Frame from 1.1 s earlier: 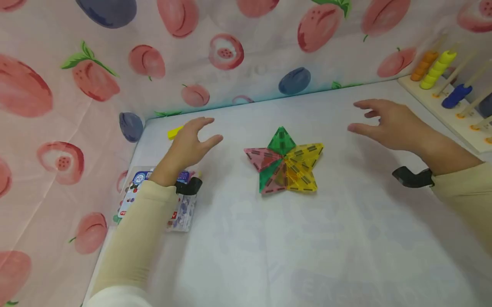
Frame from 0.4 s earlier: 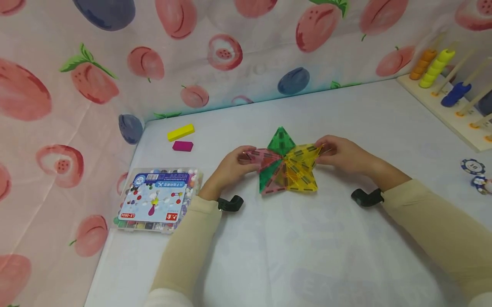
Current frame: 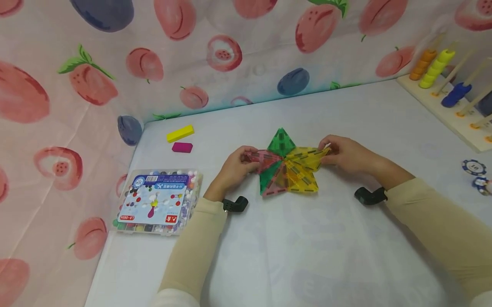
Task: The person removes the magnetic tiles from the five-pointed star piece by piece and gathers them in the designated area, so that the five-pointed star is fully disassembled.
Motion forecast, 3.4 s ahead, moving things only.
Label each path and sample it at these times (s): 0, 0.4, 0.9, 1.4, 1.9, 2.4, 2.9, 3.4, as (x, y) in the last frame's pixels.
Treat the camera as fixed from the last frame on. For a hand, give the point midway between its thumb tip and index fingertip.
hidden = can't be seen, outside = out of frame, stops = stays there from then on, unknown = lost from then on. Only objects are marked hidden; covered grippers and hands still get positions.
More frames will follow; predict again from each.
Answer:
yellow triangular magnetic tile: (311, 157) (356, 145) (384, 138) (398, 124) (401, 125) (401, 125) (401, 125) hidden
yellow triangular magnetic tile: hidden (304, 155) (304, 155) (304, 155) (304, 155) (297, 153) (319, 140) (365, 131)
right hand: (320, 155) (366, 132) (381, 137) (396, 123) (322, 156) (306, 155) (322, 138) (369, 125)

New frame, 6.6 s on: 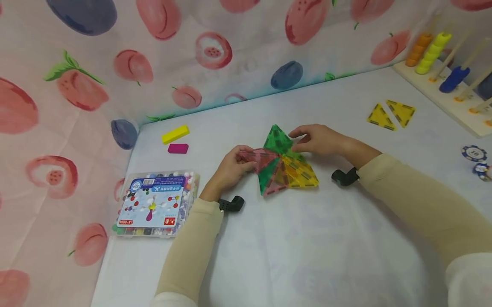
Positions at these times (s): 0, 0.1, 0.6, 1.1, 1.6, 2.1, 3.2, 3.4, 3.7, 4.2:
green triangular magnetic tile: (278, 140) (280, 137) (281, 136) (294, 139) (300, 151) (302, 157) (305, 158) (313, 156) (355, 151) (403, 150)
pink triangular magnetic tile: (264, 157) (261, 154) (258, 150) (270, 134) (281, 135) (289, 135) stops
green triangular magnetic tile: (266, 175) (264, 171) (262, 168) (257, 149) (261, 146) (266, 141) stops
pink triangular magnetic tile: (276, 182) (273, 177) (269, 176) (256, 160) (256, 154) (259, 148) stops
left hand: (255, 155) (252, 150) (265, 175) (246, 155) (266, 173) (263, 165) stops
right hand: (292, 142) (292, 143) (284, 126) (298, 135) (310, 147) (308, 149) (310, 150) (320, 148) (361, 149) (403, 150)

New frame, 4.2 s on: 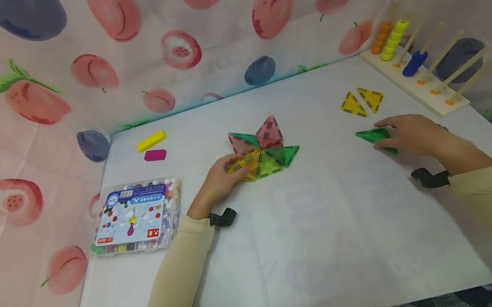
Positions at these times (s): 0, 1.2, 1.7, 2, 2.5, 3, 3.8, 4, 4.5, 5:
green triangular magnetic tile: (375, 136) hidden (397, 114) stops
green triangular magnetic tile: (284, 154) (284, 154) (284, 154) (281, 156) (330, 151) (381, 137) (388, 125) (386, 125) (386, 124) (389, 128)

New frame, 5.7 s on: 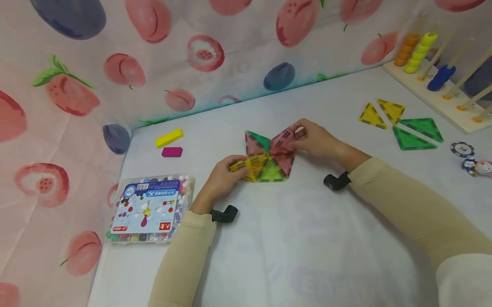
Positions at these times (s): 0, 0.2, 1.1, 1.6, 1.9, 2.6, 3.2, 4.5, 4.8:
pink triangular magnetic tile: (284, 141) (285, 141) (358, 144) (365, 141) (368, 135) stops
pink triangular magnetic tile: hidden hidden (284, 146) (284, 146) (284, 146) (284, 146) (281, 142) (296, 131) (331, 142)
right hand: (292, 138) (293, 139) (357, 131) (359, 144) (370, 138) (346, 133) (288, 142) (297, 131) (330, 138)

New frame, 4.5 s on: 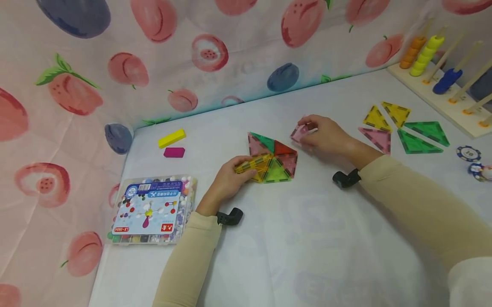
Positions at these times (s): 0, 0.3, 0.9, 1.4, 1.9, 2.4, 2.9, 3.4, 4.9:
magnetic tile star assembly: (273, 157) (273, 157) (274, 157) (273, 157) (274, 156) (276, 159) (267, 162) (270, 164) (272, 172)
pink triangular magnetic tile: (301, 133) (337, 144) (345, 148) (356, 147) (352, 148) stops
green triangular magnetic tile: (265, 142) (265, 142) (265, 142) (265, 142) (265, 142) (274, 142) (278, 147) (283, 152) (290, 167)
pink triangular magnetic tile: (256, 147) (256, 147) (256, 147) (256, 147) (256, 147) (264, 145) (268, 145) (272, 145) (282, 156)
left hand: (255, 165) (256, 165) (256, 165) (256, 164) (256, 164) (253, 160) (239, 149) (255, 147) (267, 157)
right hand: (301, 133) (335, 140) (344, 146) (352, 146) (350, 146) (308, 153) (289, 177) (278, 140) (294, 153)

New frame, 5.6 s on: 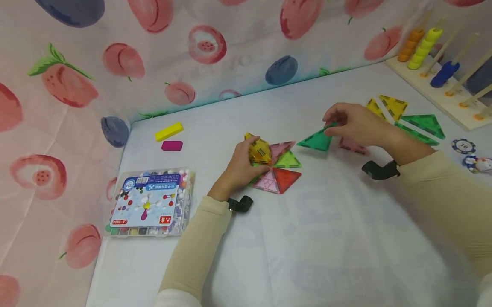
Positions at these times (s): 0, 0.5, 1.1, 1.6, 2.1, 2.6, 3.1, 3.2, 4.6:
green triangular magnetic tile: (317, 141) (319, 114) (303, 111) (319, 107) (325, 105) stops
pink triangular magnetic tile: (281, 149) (281, 149) (281, 149) (281, 149) (281, 149) (277, 145) (273, 138) (274, 137) (316, 119)
right hand: (324, 127) (327, 99) (301, 113) (322, 109) (295, 143) (279, 154) (276, 145) (273, 146) (321, 119)

